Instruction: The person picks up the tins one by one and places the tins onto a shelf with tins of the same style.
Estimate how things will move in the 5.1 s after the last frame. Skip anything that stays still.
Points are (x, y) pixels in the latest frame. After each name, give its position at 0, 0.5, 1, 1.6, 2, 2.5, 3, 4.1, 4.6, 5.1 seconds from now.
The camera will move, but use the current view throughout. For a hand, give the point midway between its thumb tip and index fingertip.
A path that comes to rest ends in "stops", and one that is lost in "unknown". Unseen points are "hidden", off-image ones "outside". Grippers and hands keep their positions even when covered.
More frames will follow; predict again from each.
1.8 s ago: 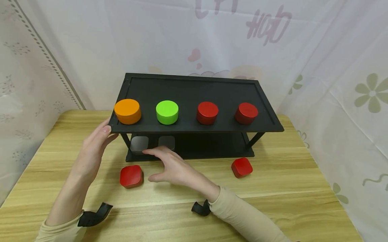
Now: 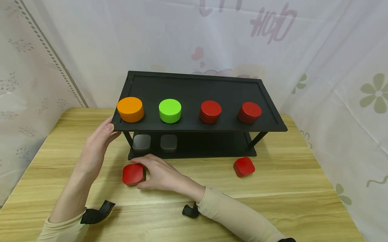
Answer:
red square tin: (134, 175) (134, 175) (134, 174) (138, 174) (144, 172) (156, 170) (167, 167) (189, 156) (196, 152) (199, 150)
right hand: (128, 175) (127, 175) (127, 175) (131, 174) (138, 173) (150, 171) (161, 167) (184, 157) (190, 153) (194, 150)

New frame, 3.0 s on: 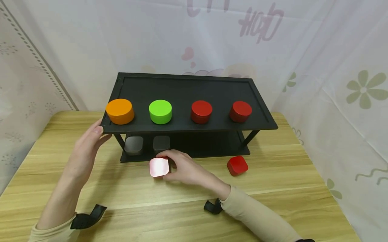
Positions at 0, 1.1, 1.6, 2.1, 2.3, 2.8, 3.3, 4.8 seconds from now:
red square tin: (159, 168) (181, 156) (188, 153) (192, 150) (192, 149) (194, 146) stops
right hand: (154, 168) (177, 158) (183, 154) (187, 150) (188, 149) (189, 146) (191, 143) (191, 143)

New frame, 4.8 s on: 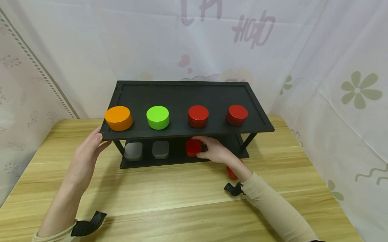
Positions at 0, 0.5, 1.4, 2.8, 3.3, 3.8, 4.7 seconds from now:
right hand: (190, 147) (190, 146) (199, 146) (223, 149) (229, 154) (231, 159) (232, 166)

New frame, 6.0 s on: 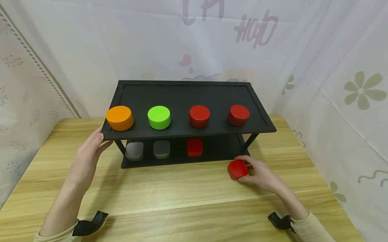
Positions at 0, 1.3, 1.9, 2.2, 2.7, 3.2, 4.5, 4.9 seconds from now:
red square tin: (238, 169) (240, 166) (240, 161) (240, 158) (239, 155) (237, 151) (231, 145) (230, 145)
right hand: (233, 171) (235, 166) (236, 160) (234, 158) (234, 154) (231, 150) (226, 145) (226, 145)

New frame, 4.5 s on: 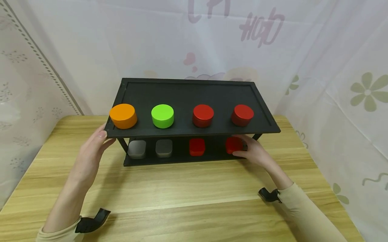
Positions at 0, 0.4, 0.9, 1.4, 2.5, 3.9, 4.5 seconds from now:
right hand: (229, 144) (228, 144) (228, 144) (228, 144) (230, 143) (220, 154) unknown

